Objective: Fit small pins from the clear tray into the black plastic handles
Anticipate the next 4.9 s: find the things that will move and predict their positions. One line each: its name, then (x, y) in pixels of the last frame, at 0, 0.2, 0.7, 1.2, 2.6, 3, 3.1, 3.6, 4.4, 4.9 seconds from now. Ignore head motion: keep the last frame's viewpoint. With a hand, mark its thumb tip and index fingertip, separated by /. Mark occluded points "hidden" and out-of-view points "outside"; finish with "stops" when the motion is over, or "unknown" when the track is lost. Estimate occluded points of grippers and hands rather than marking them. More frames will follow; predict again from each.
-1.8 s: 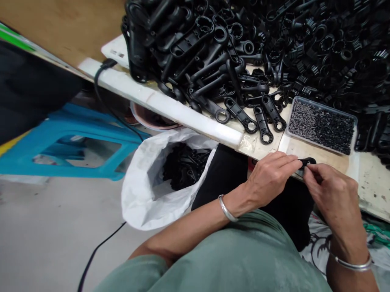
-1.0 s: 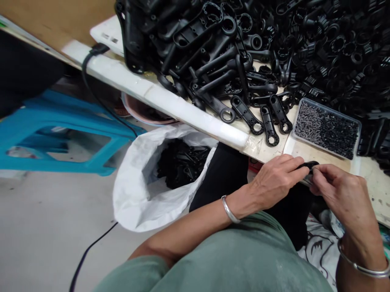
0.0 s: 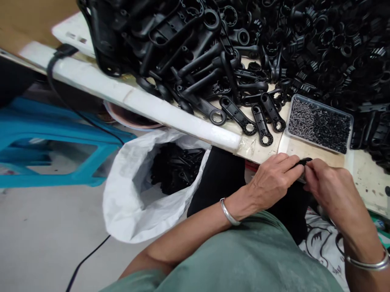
black plastic handle with ring end: (300, 164) (301, 167) (312, 172) (312, 172) outside hidden hidden hidden hidden hidden
black plastic handle with ring end: (261, 125) (261, 125) (261, 125) (261, 125) (261, 125) (284, 139) (291, 147) (296, 155) (300, 163) (300, 164)
left hand: (299, 172)/(301, 171) (299, 174)/(299, 173) (305, 185)/(313, 179) (305, 188)/(313, 183) (270, 138)/(275, 139) (289, 161)/(290, 157) (297, 170)/(297, 166) (293, 152)/(299, 147) (292, 162)/(298, 156) (292, 166)/(299, 156)
right hand: (305, 168)/(304, 177) (308, 168)/(307, 167) (316, 176)/(321, 160) (312, 172)/(316, 163) outside (363, 162)/(364, 150) (341, 166)/(335, 152) (312, 169)/(308, 158) (318, 167)/(314, 158) (319, 170)/(315, 162)

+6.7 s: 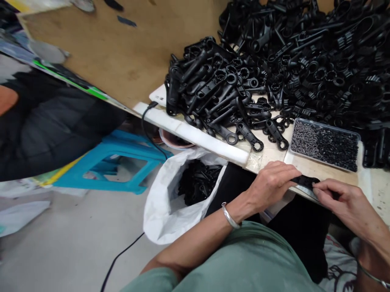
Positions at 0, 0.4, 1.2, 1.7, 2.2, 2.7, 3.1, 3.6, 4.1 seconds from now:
small pin: hidden hidden hidden hidden (334, 158) (335, 159) (332, 160) (334, 164) (327, 178)
left hand: (298, 181)/(301, 176) (295, 171)/(296, 165) (307, 143)/(304, 153) (311, 144)/(305, 156) (312, 142)/(320, 147) (342, 157)/(323, 147) (349, 165)/(326, 154) (351, 171)/(331, 162) (308, 182)/(315, 175)
right hand: (312, 190)/(311, 196) (325, 188)/(320, 183) (324, 150)/(319, 151) (336, 154)/(336, 151) (335, 158)/(335, 154) (337, 161)/(339, 156) (329, 162)/(333, 157) (334, 168)/(330, 164) (329, 181)/(325, 181)

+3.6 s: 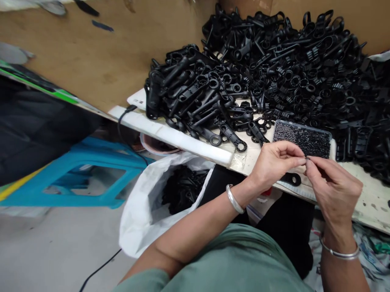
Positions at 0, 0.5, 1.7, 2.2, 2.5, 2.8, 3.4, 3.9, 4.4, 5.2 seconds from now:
black plastic handle with ring end: (288, 178) (286, 176) (287, 178) (288, 180) (288, 178) (292, 179) (291, 182) (356, 174) (340, 143) hidden
small pin: (306, 158) (304, 172) (294, 178) hidden hidden hidden hidden hidden hidden hidden
left hand: (317, 162)/(303, 156) (287, 177)/(292, 170) (280, 184)/(290, 183) (279, 182)/(293, 176) (282, 181)/(289, 171) (283, 185)/(293, 176) (289, 191)/(294, 179) (258, 161)/(267, 159) (251, 146)/(254, 147) (255, 134)/(257, 141)
right hand: (307, 162)/(304, 159) (305, 175)/(302, 175) (295, 181)/(299, 194) (300, 183)/(296, 190) (299, 180)/(299, 177) (297, 185)/(305, 169) (293, 183)/(296, 174) (360, 171)/(369, 158) (339, 139)/(341, 132) (328, 165)/(328, 156)

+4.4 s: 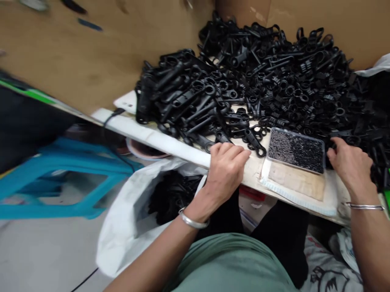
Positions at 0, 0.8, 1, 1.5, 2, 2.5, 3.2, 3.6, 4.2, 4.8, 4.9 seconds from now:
black plastic handle with ring end: (255, 143) (253, 145) (263, 153) (278, 182) stops
small pin: hidden hidden hidden hidden hidden hidden (298, 167) (294, 170) (297, 175) stops
left hand: (246, 154)/(249, 156) (250, 142)/(252, 148) (256, 153)/(258, 157) (278, 182)/(276, 183) (280, 146)/(277, 154) (280, 146)/(277, 155) (291, 160)/(289, 158) (296, 173)/(289, 167) (308, 181)/(293, 175) (306, 175)/(296, 178) (299, 178)/(295, 180)
right hand: (330, 147)/(332, 141) (321, 173)/(320, 165) (292, 180)/(291, 170) (304, 168)/(303, 164) (298, 156)/(297, 157) (300, 159)/(297, 158) (297, 168)/(302, 164) (293, 175)/(299, 170) (296, 176)/(299, 172) (300, 177)/(298, 172) (300, 178)/(299, 174)

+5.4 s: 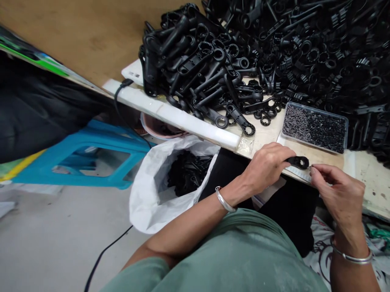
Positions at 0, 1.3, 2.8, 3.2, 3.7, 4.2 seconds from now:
small pin: (311, 166) (316, 159) (312, 166) (304, 165) (302, 166) hidden
left hand: (290, 162)/(294, 159) (290, 162)/(295, 159) (293, 162)/(296, 161) (294, 162)/(296, 162) (292, 164)/(298, 164) (288, 168)/(299, 170)
right hand: (313, 168)/(311, 168) (315, 160)/(314, 161) (314, 167)/(314, 167) (306, 169)/(304, 169) (302, 169)/(301, 174) (303, 167)/(302, 173)

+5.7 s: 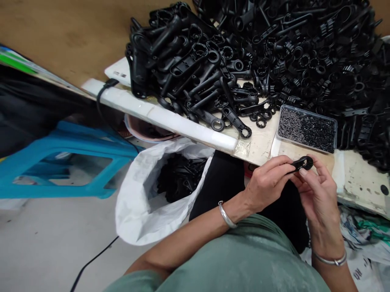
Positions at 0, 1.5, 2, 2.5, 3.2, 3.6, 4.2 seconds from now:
black plastic handle with ring end: (253, 109) (253, 109) (254, 111) (282, 136) (340, 118) hidden hidden
black plastic handle with ring end: hidden hidden hidden (246, 91) (246, 91) (247, 87) (287, 154)
left hand: (293, 172)/(296, 170) (243, 126)/(246, 126) (262, 126)/(259, 134) (288, 143)/(281, 146) (255, 109)/(256, 117) (249, 98)/(253, 112) (277, 141)/(274, 152)

